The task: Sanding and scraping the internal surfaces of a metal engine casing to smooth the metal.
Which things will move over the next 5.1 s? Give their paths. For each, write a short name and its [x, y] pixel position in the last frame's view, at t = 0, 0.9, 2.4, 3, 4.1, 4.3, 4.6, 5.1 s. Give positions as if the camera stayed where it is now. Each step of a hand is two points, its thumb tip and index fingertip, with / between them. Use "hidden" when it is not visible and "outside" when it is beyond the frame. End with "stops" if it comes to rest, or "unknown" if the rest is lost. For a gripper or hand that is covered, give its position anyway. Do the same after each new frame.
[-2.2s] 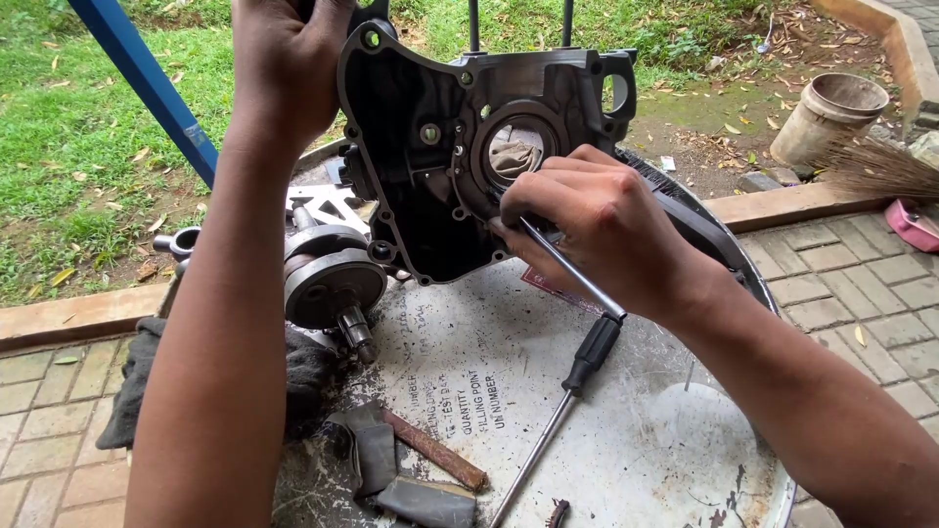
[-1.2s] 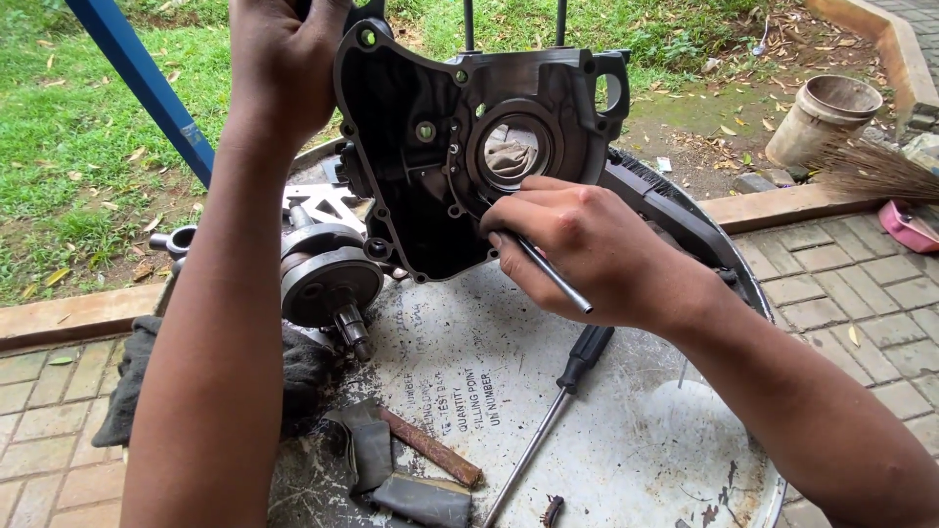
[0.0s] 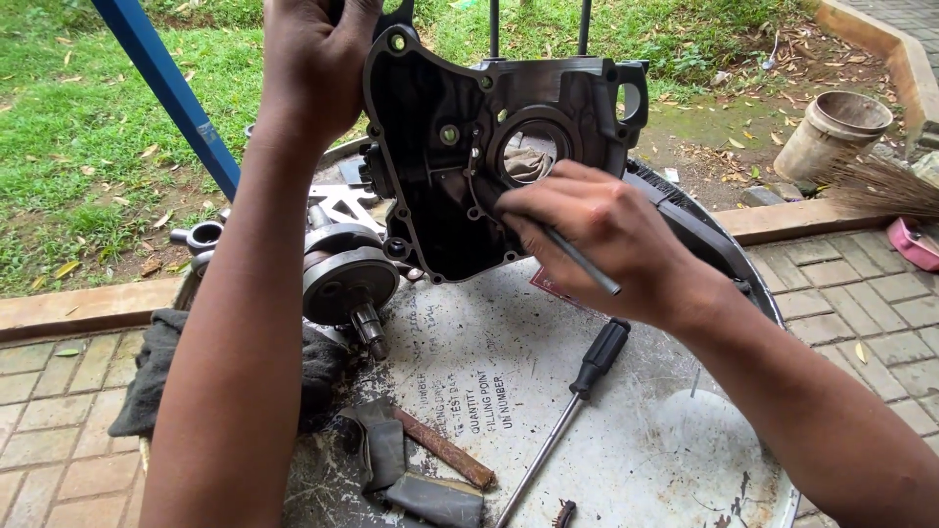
dark metal engine casing: [489, 155] [490, 153] [490, 152] [493, 146] [501, 172] stops
thin metal-handled brush: [565, 246] [602, 198] [597, 185] [594, 173] [587, 207] [585, 200] [582, 201] [610, 181]
left hand: outside/[376, 4] outside/[367, 17] outside/[360, 22] outside outside outside outside outside
right hand: [512, 228]/[502, 207] [532, 186]/[555, 176] [562, 184]/[546, 169] [570, 192]/[549, 151] [560, 199]/[592, 229] [550, 199]/[552, 220] [559, 201]/[589, 231] [584, 179]/[597, 220]

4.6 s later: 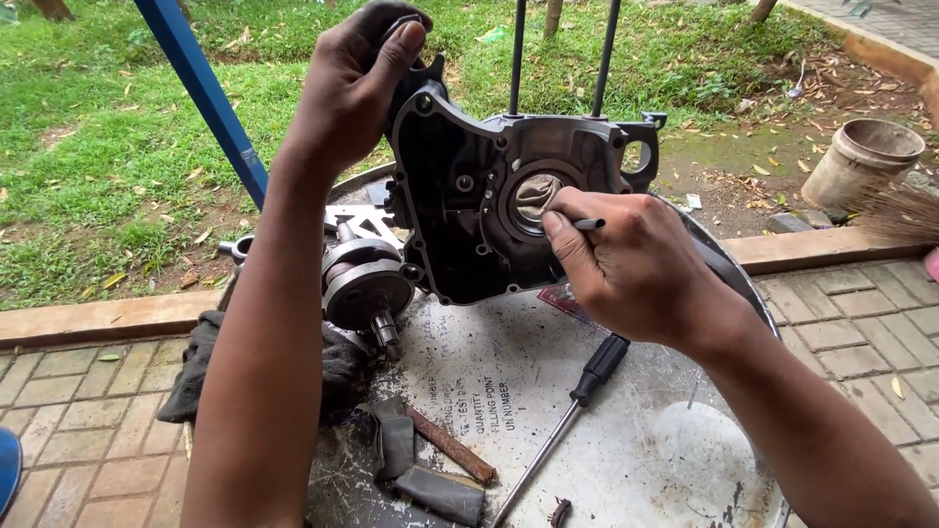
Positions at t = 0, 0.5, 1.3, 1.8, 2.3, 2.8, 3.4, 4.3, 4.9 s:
dark metal engine casing: [505, 197] [504, 191] [500, 174] [501, 173] [501, 173] [497, 166] [498, 170] [524, 192] [531, 172]
thin metal-handled brush: [572, 223] [596, 206] [592, 185] [590, 177] [572, 208] [567, 204] [509, 248] [471, 311] [500, 288]
left hand: [420, 33]/[431, 32] [416, 31]/[424, 47] [402, 38]/[407, 30] [401, 41]/[408, 29] [400, 41]/[406, 32] [396, 38]/[398, 35] [393, 33]/[398, 38] [447, 43]/[441, 48] [439, 30]/[421, 45]
right hand: [552, 223]/[579, 249] [573, 204]/[586, 240] [569, 181]/[549, 165] [578, 168]/[563, 149] [553, 200]/[527, 185] [543, 204]/[522, 181] [496, 256]/[476, 217] [446, 308]/[430, 272] [470, 282]/[462, 270]

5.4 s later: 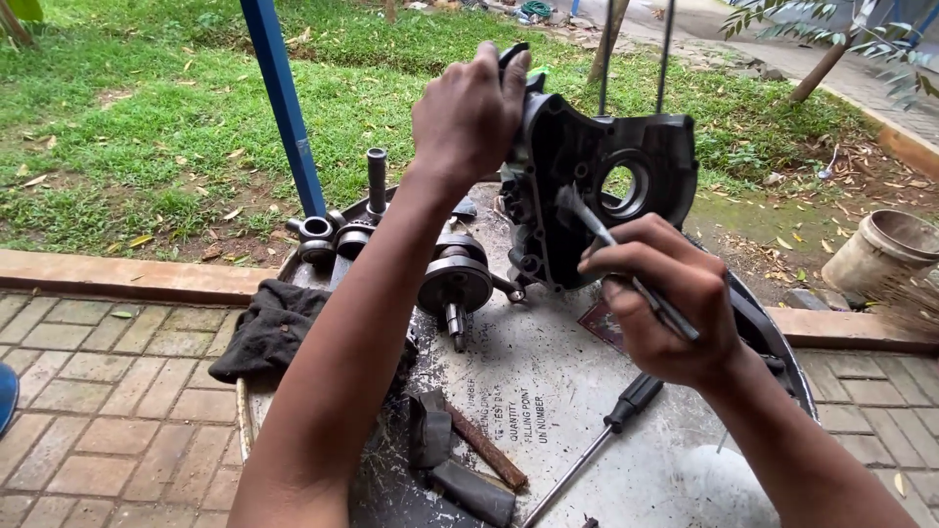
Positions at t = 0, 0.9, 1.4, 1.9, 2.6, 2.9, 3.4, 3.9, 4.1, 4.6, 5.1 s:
dark metal engine casing: [593, 183] [591, 176] [590, 177] [589, 174] [581, 176] [572, 173] [578, 172] [588, 174] [593, 174] [581, 169] [582, 173]
thin metal-handled brush: [628, 264] [606, 276] [633, 280] [620, 283] [611, 287] [648, 291] [662, 275] [665, 281] [661, 281] [708, 245] [657, 294]
left hand: [527, 56]/[505, 83] [513, 57]/[490, 80] [514, 59]/[491, 77] [512, 58]/[487, 83] [503, 65]/[480, 94] [510, 73]/[485, 94] [514, 65]/[482, 84] [525, 67]/[499, 86] [526, 72]/[502, 86] [511, 69]/[482, 92] [515, 69]/[480, 112]
right hand: [617, 276]/[584, 270] [590, 277]/[567, 255] [621, 268]/[591, 257] [607, 278]/[578, 273] [592, 280]/[567, 271] [636, 280]/[604, 288] [653, 256]/[617, 258] [650, 259]/[615, 267] [644, 260]/[614, 270] [715, 219]/[682, 215] [620, 273]/[593, 278]

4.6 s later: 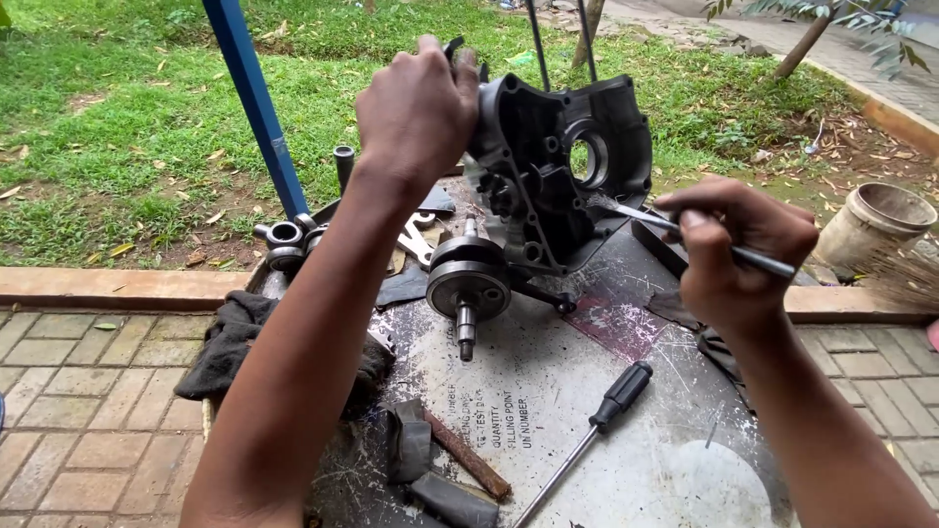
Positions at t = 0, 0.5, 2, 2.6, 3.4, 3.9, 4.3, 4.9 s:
dark metal engine casing: [558, 161] [563, 164] [586, 183] [589, 183] [581, 191] stops
thin metal-handled brush: [693, 236] [638, 291] [545, 487] stops
curled gray sandpaper piece: [408, 443] [408, 443] [453, 439] [382, 445] stops
folded gray sandpaper strip: [455, 503] [455, 503] [455, 503] [449, 497] [579, 268] [565, 343] [567, 348] [588, 285]
left hand: [477, 59]/[449, 85] [481, 59]/[449, 105] [509, 84]/[482, 123] [485, 103]/[455, 129] [520, 64]/[488, 47] [529, 59]/[480, 35] [527, 55]/[480, 75] [526, 56]/[479, 46]
right hand: [697, 210]/[662, 207] [599, 272]/[572, 278] [443, 413]/[433, 403] outside/[487, 495] [574, 281]/[567, 266] [556, 342]/[584, 336] [595, 367]/[587, 349] [575, 305]/[573, 261]

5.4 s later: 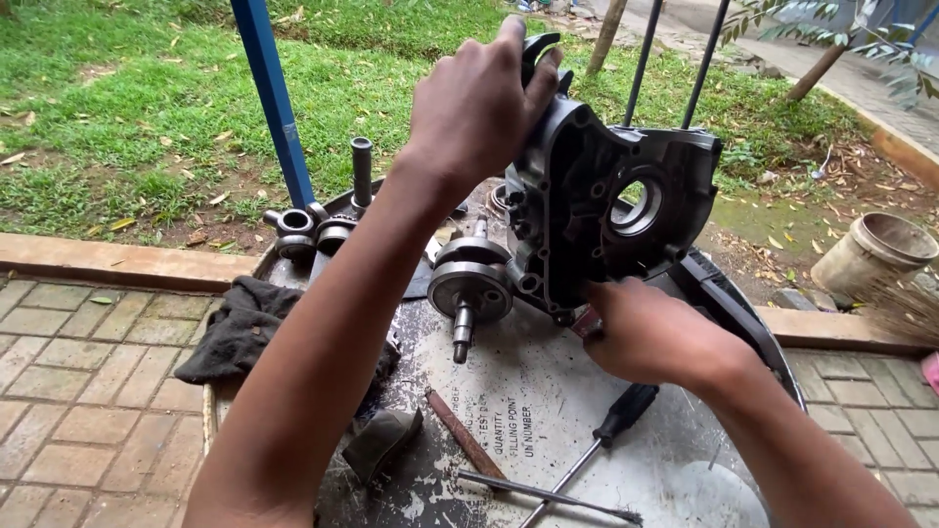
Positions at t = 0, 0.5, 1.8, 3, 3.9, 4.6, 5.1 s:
dark metal engine casing: [609, 202] [616, 203] [608, 201] [593, 176] [593, 176] [625, 210] [618, 223]
folded gray sandpaper strip: [590, 293] [594, 324] hidden hidden hidden hidden hidden
left hand: [560, 59]/[525, 42] [566, 60]/[529, 66] [562, 40]/[520, 54] [756, 476]/[763, 494] [812, 382]/[857, 324] [649, 123]/[587, 56] [647, 123]/[593, 57]
right hand: [609, 342]/[582, 315] [612, 343]/[591, 309] [552, 316]/[568, 315] [577, 298]/[578, 310] [585, 320]/[576, 326] [541, 354]/[549, 331] [542, 353]/[545, 349]

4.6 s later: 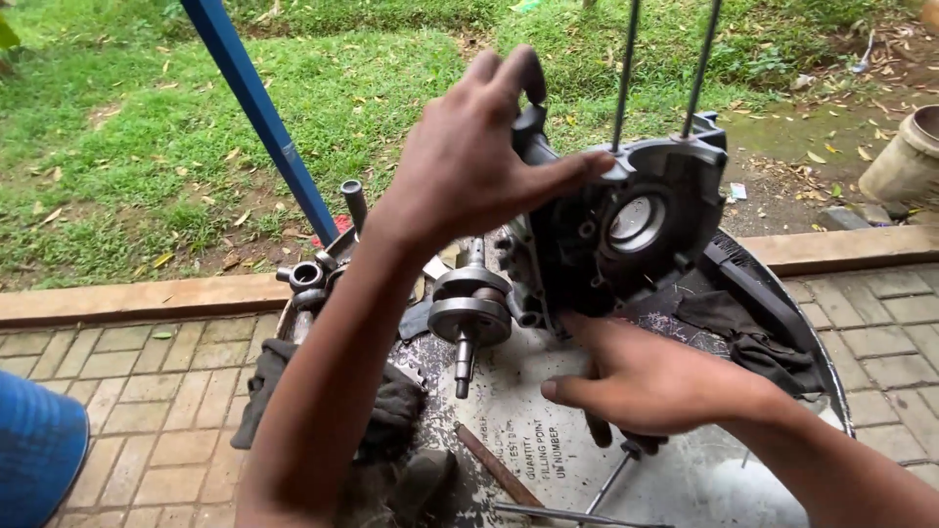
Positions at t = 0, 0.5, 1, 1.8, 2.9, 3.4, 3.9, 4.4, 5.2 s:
dark metal engine casing: [616, 220] [610, 237] [613, 239] [621, 238] [622, 242] [619, 243] [616, 243] [617, 242] hidden
left hand: [613, 167]/[543, 95] [608, 175]/[548, 101] [625, 181]/[564, 78] [633, 217]/[579, 130] [627, 216]/[568, 150] unknown
right hand: [548, 384]/[556, 353] [550, 380]/[554, 372] [592, 382]/[558, 352] [585, 333]/[570, 325] [585, 344]/[576, 350] [589, 320]/[579, 316] [587, 343]/[565, 310] [584, 335]/[564, 324] [638, 321]/[652, 323]

